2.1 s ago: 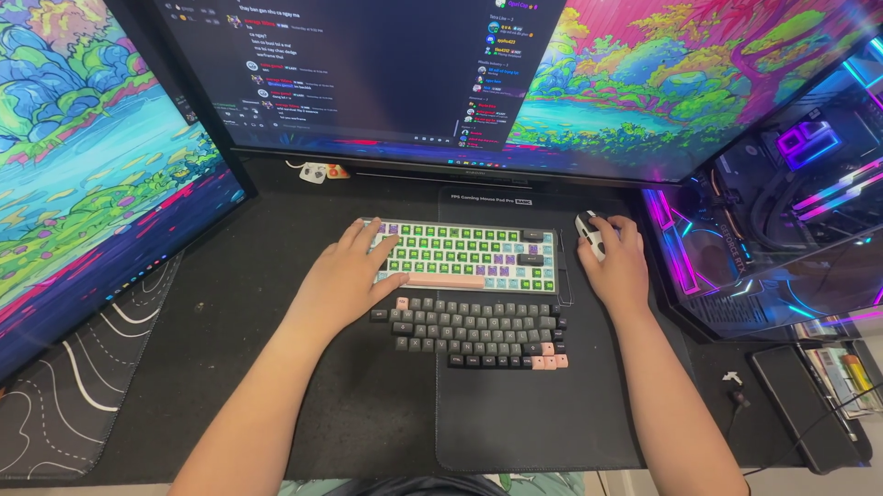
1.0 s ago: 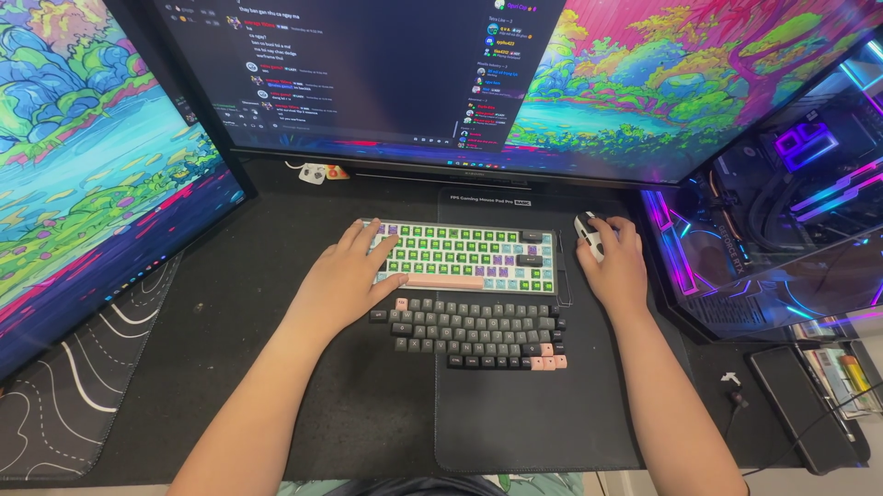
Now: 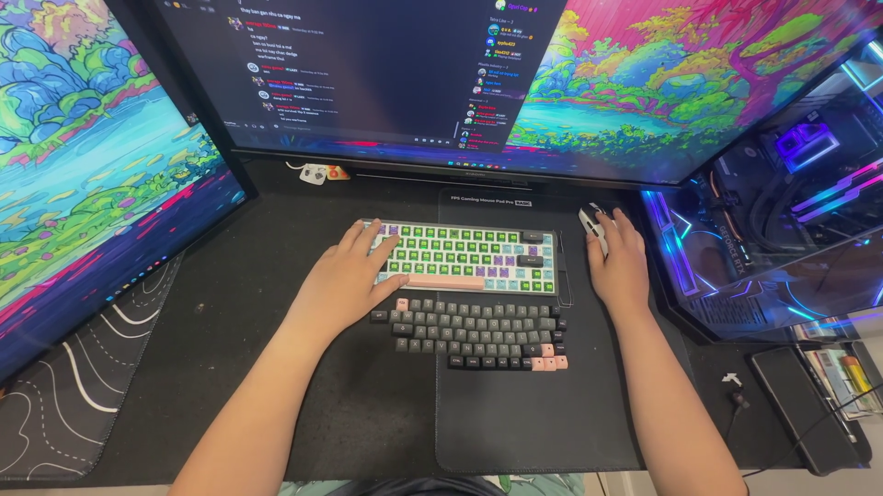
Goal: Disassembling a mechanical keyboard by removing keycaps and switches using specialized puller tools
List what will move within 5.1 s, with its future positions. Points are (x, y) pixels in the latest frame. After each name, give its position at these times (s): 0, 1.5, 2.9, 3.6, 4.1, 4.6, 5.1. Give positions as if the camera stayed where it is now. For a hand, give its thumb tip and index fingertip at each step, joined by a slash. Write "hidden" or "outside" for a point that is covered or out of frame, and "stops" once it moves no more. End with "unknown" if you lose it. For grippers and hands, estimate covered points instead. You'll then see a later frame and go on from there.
small black keycap: (556, 311) (556, 311) (556, 311) (556, 311) (555, 311) (554, 312) (565, 262)
left hand: (402, 278)/(396, 240) (402, 278)/(396, 240) (402, 274)/(395, 235) (472, 173)/(450, 163) (463, 177)/(444, 164) (458, 180)/(440, 166) (454, 185)/(437, 169)
right hand: (591, 238)/(599, 217) (585, 239)/(591, 217) (582, 242)/(589, 221) (569, 274)/(566, 267) (566, 313)/(561, 305) (561, 315)/(554, 306) (569, 272)/(566, 261)

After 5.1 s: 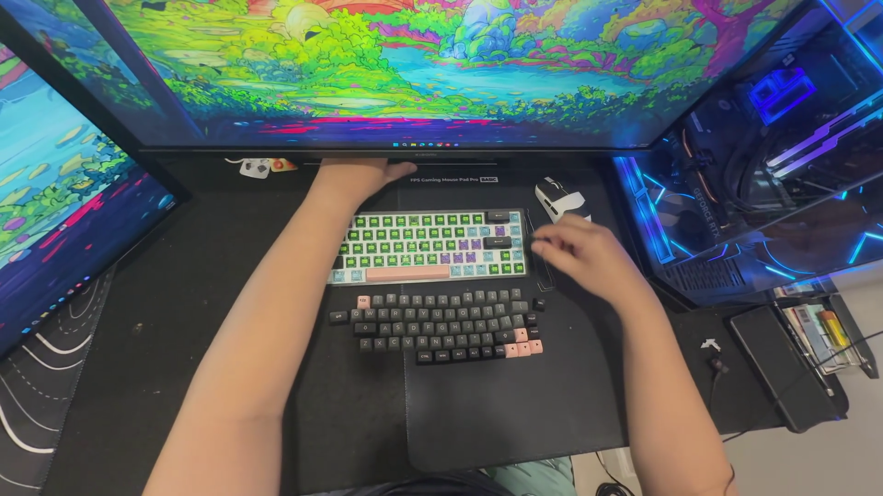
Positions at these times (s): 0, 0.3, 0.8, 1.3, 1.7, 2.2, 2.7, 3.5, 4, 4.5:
small black keycap: (534, 240) (515, 215) stops
small black keycap: (539, 304) (539, 304) (539, 304) (537, 304) (539, 244) (515, 226) (513, 226) stops
left hand: (409, 166)/(391, 149) (408, 165)/(390, 148) (406, 169)/(388, 150) (383, 176)/(370, 149) (330, 218)/(310, 167) (309, 257)/(297, 206) (317, 260)/(308, 216) unknown
right hand: (538, 251)/(533, 238) (524, 222)/(524, 211) (522, 225)/(518, 202) (544, 316)/(548, 307) (546, 260)/(544, 245) (522, 235)/(518, 222) (520, 234)/(515, 227) (555, 211)/(561, 182) (557, 209)/(565, 186) (562, 209)/(571, 183)

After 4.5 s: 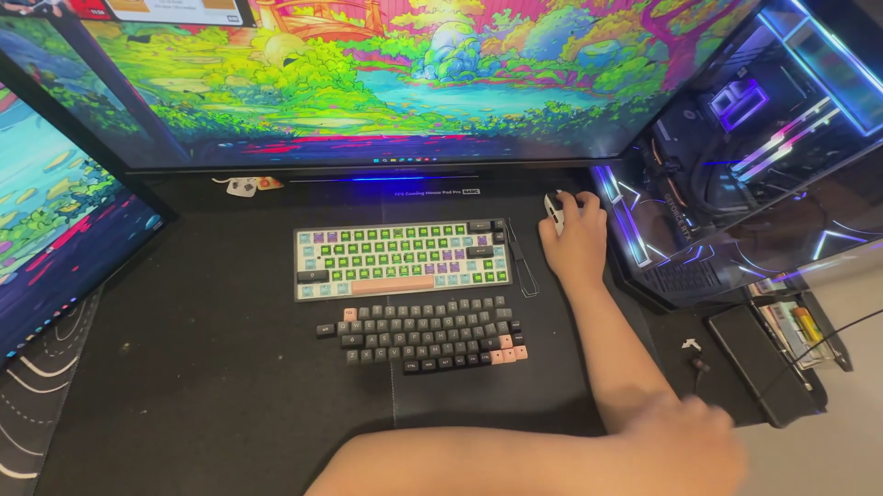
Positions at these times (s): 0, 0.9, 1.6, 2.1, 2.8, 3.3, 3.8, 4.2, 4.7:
white and black computer mouse: (559, 212) (556, 210) (551, 216) (550, 218) (550, 218) (552, 216) (549, 219) (540, 221) (548, 215)
black wired earphones: (700, 365) (700, 365) (700, 365) (706, 369) hidden hidden hidden hidden (731, 353)
left hand: outside/(727, 475) (741, 458)/(749, 473) (723, 433)/(727, 439) (705, 411)/(719, 412) (715, 400)/(721, 411) (795, 331)/(794, 336) outside (744, 358)/(755, 364) (734, 447)/(735, 425)
right hand: (552, 221)/(560, 196) (549, 221)/(556, 194) (542, 225)/(547, 202) (541, 227)/(546, 204) (540, 226)/(546, 203) (543, 224)/(554, 198) (541, 226)/(550, 200) (532, 230)/(537, 205) (541, 223)/(546, 200)

